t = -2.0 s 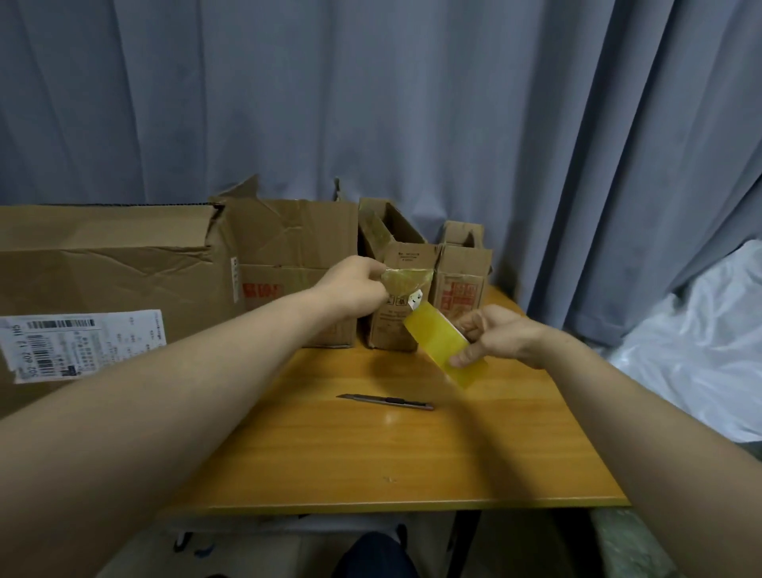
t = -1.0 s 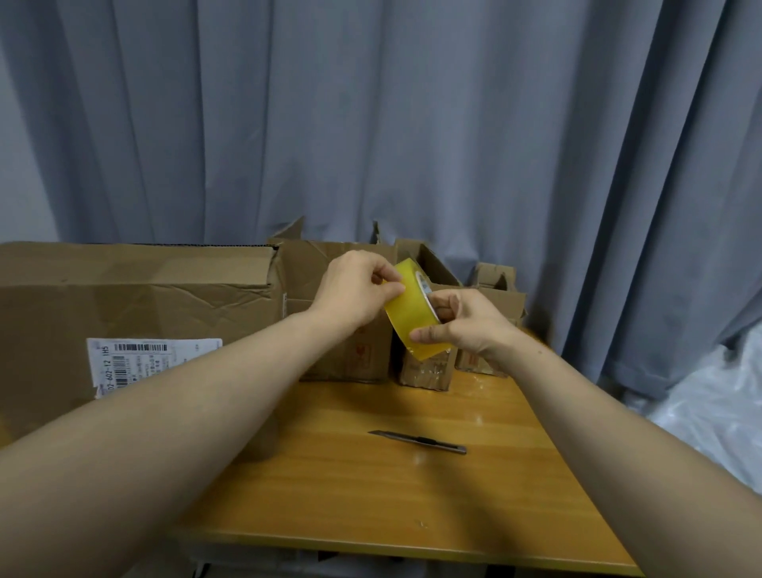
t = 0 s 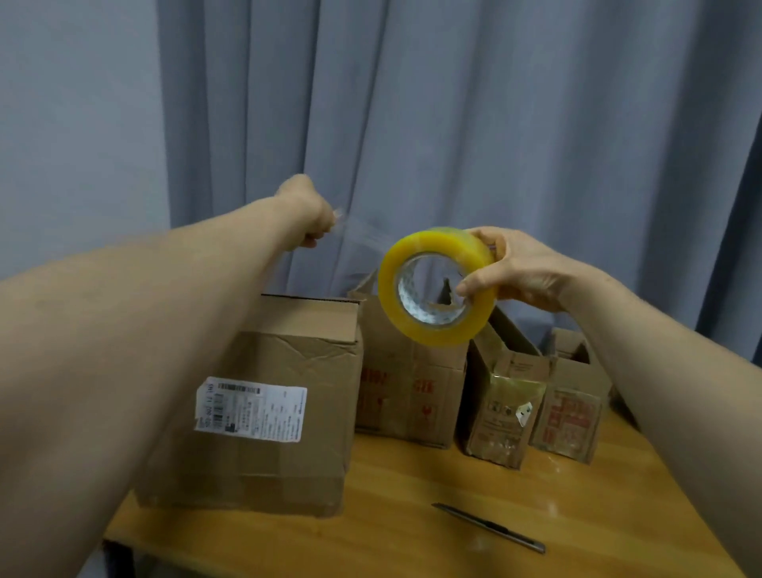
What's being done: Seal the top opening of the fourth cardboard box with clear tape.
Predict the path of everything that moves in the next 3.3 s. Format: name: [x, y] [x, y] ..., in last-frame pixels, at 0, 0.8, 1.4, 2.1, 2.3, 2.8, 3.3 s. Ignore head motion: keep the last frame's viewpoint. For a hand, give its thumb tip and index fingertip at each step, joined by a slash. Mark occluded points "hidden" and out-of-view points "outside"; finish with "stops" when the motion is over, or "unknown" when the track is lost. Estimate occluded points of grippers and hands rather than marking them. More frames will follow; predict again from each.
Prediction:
yellowish clear packing tape roll: [437, 287] [339, 240] [297, 253] [291, 269] stops
left hand: [331, 221]/[325, 222] [90, 250]/[96, 249] [69, 283]/[69, 281] [102, 356]/[105, 353] [115, 358]/[112, 354] [208, 311]/[222, 269] [197, 336]/[231, 312]
right hand: [452, 296]/[439, 248] [321, 212]/[328, 210] [272, 231]/[283, 232] [265, 249]/[276, 249] [264, 251]/[275, 252] [261, 251]/[272, 253] [295, 275]/[293, 261]

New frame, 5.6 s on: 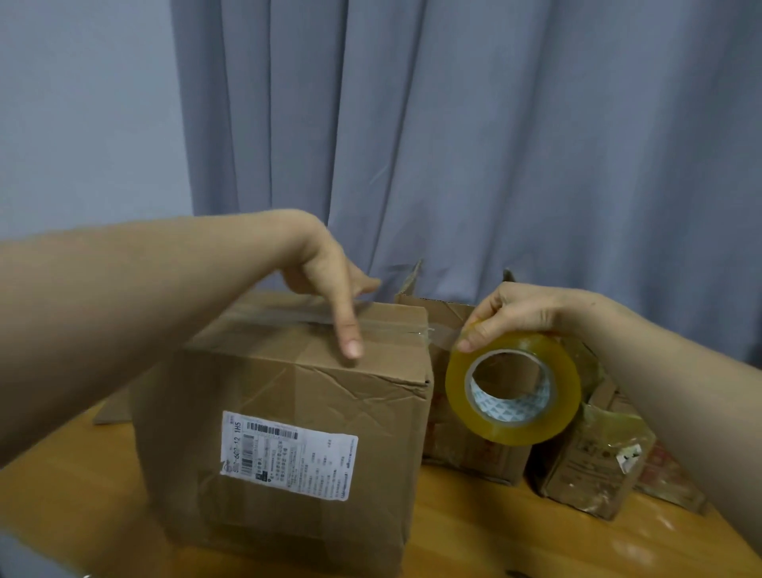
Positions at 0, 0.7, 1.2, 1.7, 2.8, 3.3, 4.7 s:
yellowish clear packing tape roll: [513, 386] [527, 410] [514, 427] [502, 417] [458, 449] [454, 475] [429, 510]
large cardboard box with white shipping label: [286, 429] [286, 429] [286, 429] [296, 431] [292, 417] [287, 404] [282, 427]
left hand: [342, 360]/[378, 303] [380, 370]/[401, 314] [446, 383]/[448, 327] [348, 337]/[331, 318] [411, 358]/[385, 368] [428, 375]/[398, 356] [436, 429]/[442, 453]
right hand: [462, 350]/[458, 349] [479, 367]/[471, 365] [461, 380]/[463, 381] [451, 378]/[457, 371] [443, 378]/[437, 399] [410, 403]/[423, 417] [414, 419]/[406, 439]

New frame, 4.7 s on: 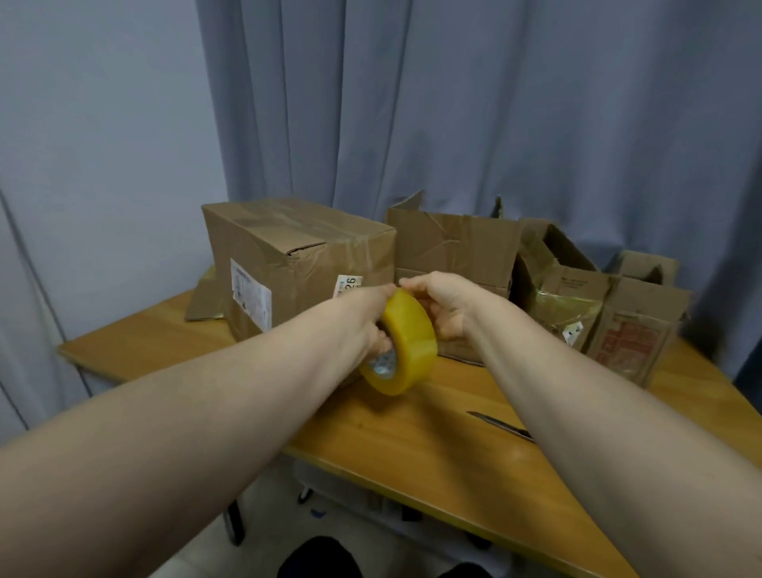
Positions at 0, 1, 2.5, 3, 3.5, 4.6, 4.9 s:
yellowish clear packing tape roll: [400, 342] [409, 340] [414, 358] [409, 360] [413, 397] [501, 373] [549, 387]
slim utility knife: [517, 431] [404, 208] [421, 291] [536, 425] stops
left hand: [404, 283]/[409, 303] [407, 287]/[394, 292] [387, 307]/[393, 315] [386, 304]/[387, 313] [397, 339]/[403, 349] [495, 299]/[498, 309] [544, 313]/[551, 321]
right hand: [393, 286]/[386, 300] [378, 254]/[375, 222] [414, 293]/[414, 295] [433, 296]/[430, 288] [378, 268]/[336, 224] [500, 299]/[508, 280] [568, 320]/[554, 310]

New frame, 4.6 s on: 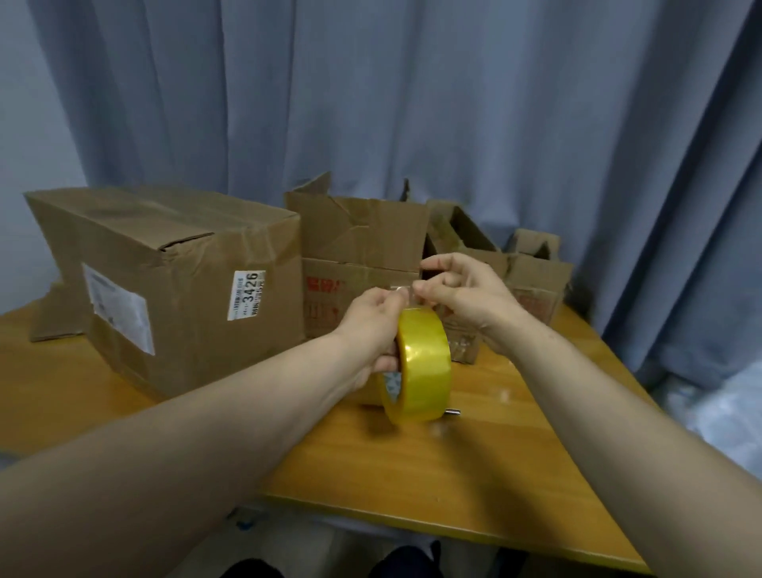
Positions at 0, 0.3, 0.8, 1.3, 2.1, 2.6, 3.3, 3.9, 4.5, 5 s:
yellowish clear packing tape roll: [417, 364] [459, 372] [510, 379] [536, 389] [600, 429] [565, 406] [565, 406] [565, 406] [565, 406] hidden
large cardboard box with white shipping label: [173, 292] [173, 292] [173, 292] [173, 292] [173, 292] [217, 310] [212, 311] [212, 312] [222, 320] [234, 324]
left hand: [406, 288]/[410, 299] [453, 299]/[461, 306] [519, 318]/[492, 293] [542, 319]/[546, 333] [512, 296]/[510, 287] [230, 193]/[234, 200] [217, 216]/[228, 230] [161, 212]/[163, 239] [196, 209]/[197, 221] [113, 207]/[125, 220]
right hand: [412, 288]/[418, 268] [476, 304]/[463, 295] [515, 308]/[513, 306] [542, 309]/[555, 334] [537, 400]/[531, 374] [274, 173]/[263, 175] [256, 220]/[281, 182] [181, 271]/[212, 220] [228, 254]/[255, 227] [243, 211]/[256, 219]

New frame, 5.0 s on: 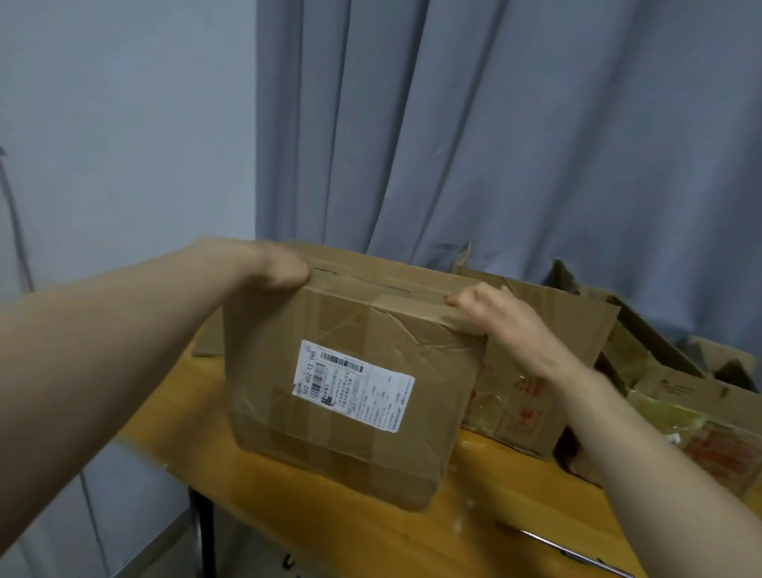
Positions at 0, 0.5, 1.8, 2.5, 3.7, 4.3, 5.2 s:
large cardboard box with white shipping label: [351, 375] [396, 388] [332, 340] [292, 376] [286, 362] [298, 255] [378, 273]
left hand: [299, 262]/[298, 271] [366, 273]/[369, 266] [211, 310]/[212, 275] [161, 368]/[161, 389] [124, 299]/[149, 320] [208, 168]/[220, 180] [325, 274]/[336, 290]
right hand: [446, 298]/[435, 297] [433, 299]/[433, 287] [472, 258]/[484, 284] [397, 382]/[392, 357] [373, 271]/[405, 265] [311, 318]/[289, 392] [364, 317]/[381, 319]

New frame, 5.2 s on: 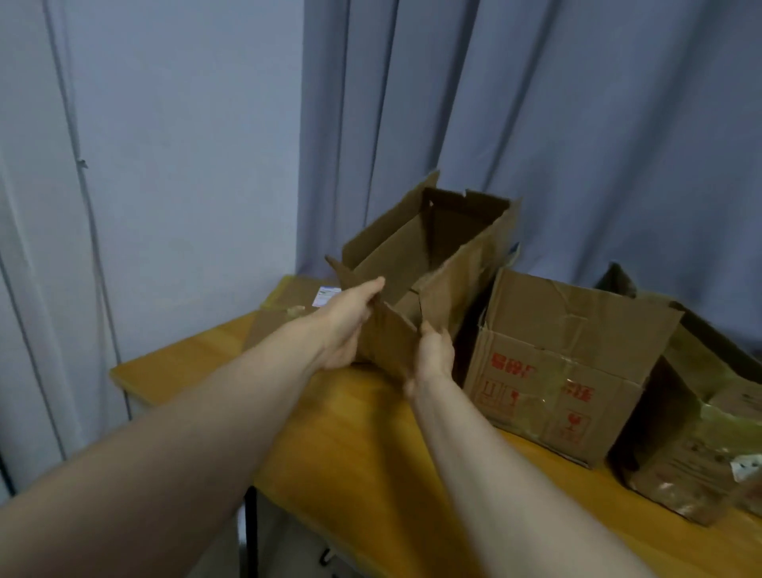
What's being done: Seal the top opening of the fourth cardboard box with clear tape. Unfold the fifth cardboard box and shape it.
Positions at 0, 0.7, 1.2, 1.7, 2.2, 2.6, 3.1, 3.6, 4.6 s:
large cardboard box with white shipping label: [426, 280] [438, 317] stops
narrow cardboard box with yellow tape: [295, 307] [317, 317] [319, 323] [284, 284] [288, 363] [292, 363] [261, 362] [301, 373] [349, 370]
left hand: [387, 282]/[394, 298] [275, 341]/[258, 339] [271, 344]/[257, 345] [251, 262]/[252, 267] [335, 296]/[351, 277] [305, 346]/[318, 301] [236, 291]/[214, 280] [277, 286]/[255, 287] [311, 284]/[329, 257]
right hand: [419, 325]/[434, 327] [321, 370]/[315, 351] [307, 363]/[318, 363] [299, 341]/[301, 341] [351, 278]/[378, 278] [372, 319]/[373, 297] [338, 274]/[325, 278] [374, 292]/[363, 274] [415, 304]/[415, 249]

